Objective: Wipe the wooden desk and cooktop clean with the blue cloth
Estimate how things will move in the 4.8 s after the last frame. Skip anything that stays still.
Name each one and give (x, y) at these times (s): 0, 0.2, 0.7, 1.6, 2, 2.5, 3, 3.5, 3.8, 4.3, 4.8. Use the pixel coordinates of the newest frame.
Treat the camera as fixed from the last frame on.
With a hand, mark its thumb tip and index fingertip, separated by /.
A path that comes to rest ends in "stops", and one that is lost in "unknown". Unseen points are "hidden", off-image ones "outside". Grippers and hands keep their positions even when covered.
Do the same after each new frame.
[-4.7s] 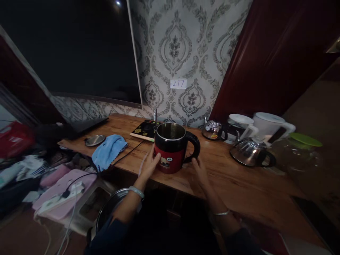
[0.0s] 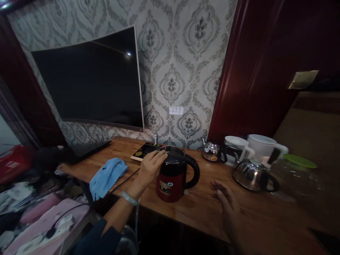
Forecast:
left hand: (161, 161)/(168, 155) (161, 160)/(169, 155) (158, 159)/(168, 154) (163, 160)/(165, 150) (163, 160)/(164, 149) (165, 161)/(165, 149) (165, 161)/(164, 148) (162, 175)/(152, 159) (166, 185)/(156, 169) (168, 190)/(156, 173) (172, 195)/(159, 176)
right hand: (217, 189)/(215, 183) (218, 189)/(215, 183) (215, 188)/(213, 182) (180, 168)/(176, 158) (179, 165)/(176, 157) (179, 165)/(176, 157) (179, 165)/(176, 156) (194, 174)/(199, 161) (192, 173)/(192, 171) (189, 171)/(190, 178) (196, 175)/(197, 183)

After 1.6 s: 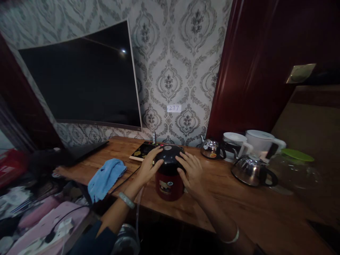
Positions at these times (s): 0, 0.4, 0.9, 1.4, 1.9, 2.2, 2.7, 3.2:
left hand: (162, 160)/(164, 149) (162, 159)/(163, 148) (164, 160)/(164, 148) (164, 160)/(163, 147) (162, 175)/(151, 159) (166, 184)/(156, 169) (168, 189)/(156, 172) (173, 194)/(160, 175)
right hand: (180, 167)/(175, 157) (179, 165)/(175, 156) (179, 164)/(176, 155) (179, 164)/(175, 155) (194, 172)/(199, 159) (192, 171)/(192, 169) (189, 170)/(191, 176) (196, 173)/(197, 181)

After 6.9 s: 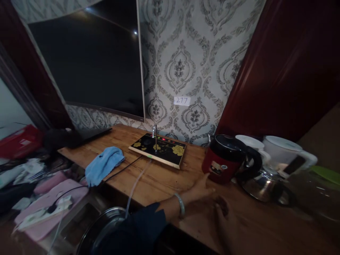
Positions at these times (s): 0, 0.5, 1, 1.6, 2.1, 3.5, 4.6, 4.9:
blue cloth: (104, 164) (104, 164) (107, 161) (139, 178) (159, 189) (180, 182) (215, 214) (200, 193)
left hand: (217, 192)/(212, 172) (128, 158)/(130, 151) (112, 157)/(109, 153) (143, 180)/(146, 172) (162, 197)/(163, 185) (161, 182)/(161, 177) (163, 183)/(163, 181) (161, 184)/(162, 182)
right hand: (217, 203)/(217, 197) (217, 206)/(216, 202) (217, 205)/(216, 200) (216, 205)/(214, 201) (216, 205)/(214, 200) (174, 184)/(178, 175) (206, 216)/(207, 204) (192, 194)/(192, 186)

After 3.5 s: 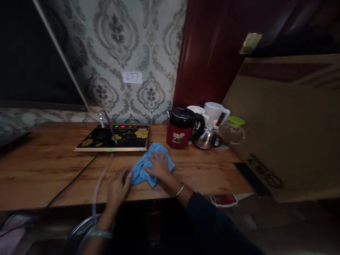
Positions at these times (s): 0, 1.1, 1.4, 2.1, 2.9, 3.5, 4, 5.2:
blue cloth: (150, 164) (182, 175) (169, 166) (158, 142) (157, 130) (158, 142) (155, 166) (133, 168)
left hand: (130, 174)/(130, 169) (132, 174)/(132, 172) (131, 175)/(132, 173) (129, 177)/(132, 175) (127, 183)/(128, 179) (129, 177)/(132, 176) (129, 177)/(132, 175) (120, 182)/(111, 170)
right hand: (145, 169)/(146, 160) (176, 181)/(175, 172) (163, 170)/(162, 163) (153, 143)/(153, 140) (151, 130)/(151, 128) (151, 145)/(150, 142) (146, 172)/(145, 165) (126, 170)/(121, 164)

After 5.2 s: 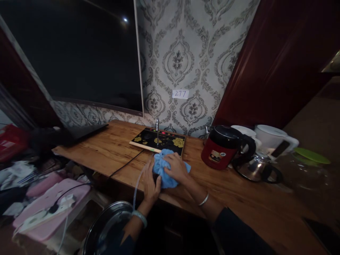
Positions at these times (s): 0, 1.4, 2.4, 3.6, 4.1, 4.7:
blue cloth: (168, 169) (185, 159) (180, 150) (161, 135) (177, 138) (181, 160)
left hand: (159, 176)/(154, 164) (160, 173)/(159, 166) (159, 174)/(159, 167) (160, 181)/(159, 171) (160, 177)/(160, 169) (161, 173)/(160, 168)
right hand: (164, 167)/(161, 161) (193, 154)/(191, 150) (176, 150)/(177, 149) (161, 137)/(161, 135) (180, 136)/(178, 136) (182, 163)/(178, 158)

